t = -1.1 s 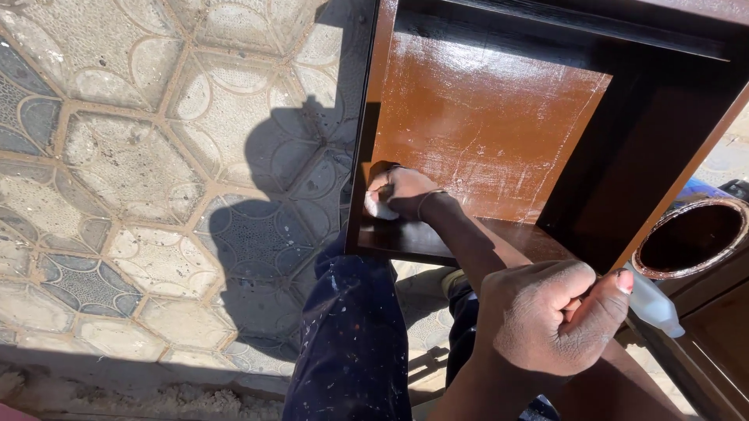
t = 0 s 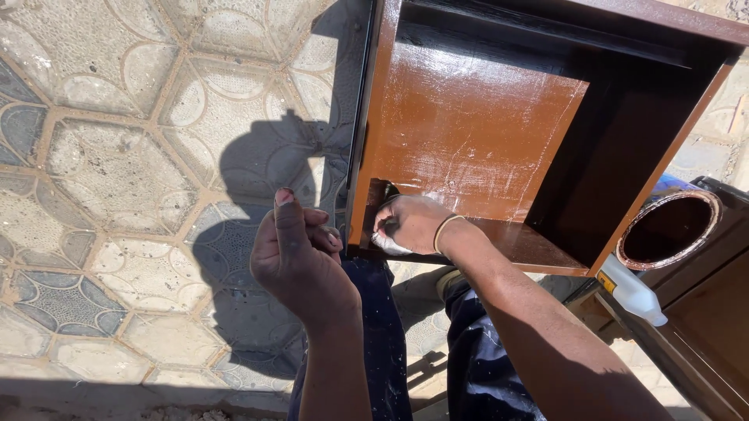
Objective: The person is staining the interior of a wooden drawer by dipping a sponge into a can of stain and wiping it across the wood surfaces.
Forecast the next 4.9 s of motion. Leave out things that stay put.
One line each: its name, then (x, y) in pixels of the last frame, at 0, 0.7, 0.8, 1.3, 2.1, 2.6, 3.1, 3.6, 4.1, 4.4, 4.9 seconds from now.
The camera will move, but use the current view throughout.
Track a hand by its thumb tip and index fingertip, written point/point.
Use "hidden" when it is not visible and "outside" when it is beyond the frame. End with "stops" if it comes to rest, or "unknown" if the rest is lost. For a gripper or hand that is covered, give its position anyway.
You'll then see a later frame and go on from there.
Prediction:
stain-soaked white sponge: (390, 237) (539, 271) (517, 267) (457, 257) (381, 247) (526, 269) (513, 271) (561, 271) (520, 278) (516, 250) (367, 279)
left hand: (275, 199)/(322, 219) (285, 204)/(320, 227) (294, 205)/(330, 229) (290, 208)/(325, 242) (295, 204)/(325, 234) (427, 213)/(436, 248) (482, 216)/(481, 248) (484, 216)/(483, 247) (448, 213)/(454, 245) (387, 206)/(405, 234) (327, 197)/(357, 222)
right hand: (382, 229)/(378, 231) (535, 275)/(544, 272) (508, 272)/(520, 274) (445, 273)/(454, 255) (383, 243)/(373, 237) (513, 280)/(523, 277) (509, 272)/(514, 269) (566, 273)/(572, 274) (528, 279)/(531, 275) (531, 232)/(524, 231) (376, 268)/(362, 265)

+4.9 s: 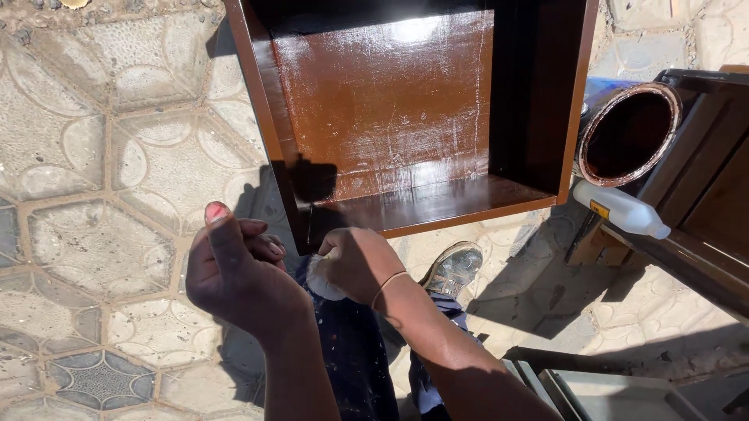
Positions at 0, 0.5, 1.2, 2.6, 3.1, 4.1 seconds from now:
stain-soaked white sponge: (325, 276) (564, 223) (598, 146) (604, 165) (616, 167) (595, 144)
left hand: (205, 213)/(256, 228) (479, 206)/(490, 229) (622, 255)/(599, 209) (587, 239)/(575, 216) (560, 231)/(555, 215) (619, 265)/(599, 214)
right hand: (330, 263)/(320, 263) (573, 233)/(582, 226) (600, 157)/(612, 143) (614, 151)/(611, 153) (630, 153)/(619, 160) (599, 151)/(606, 136)

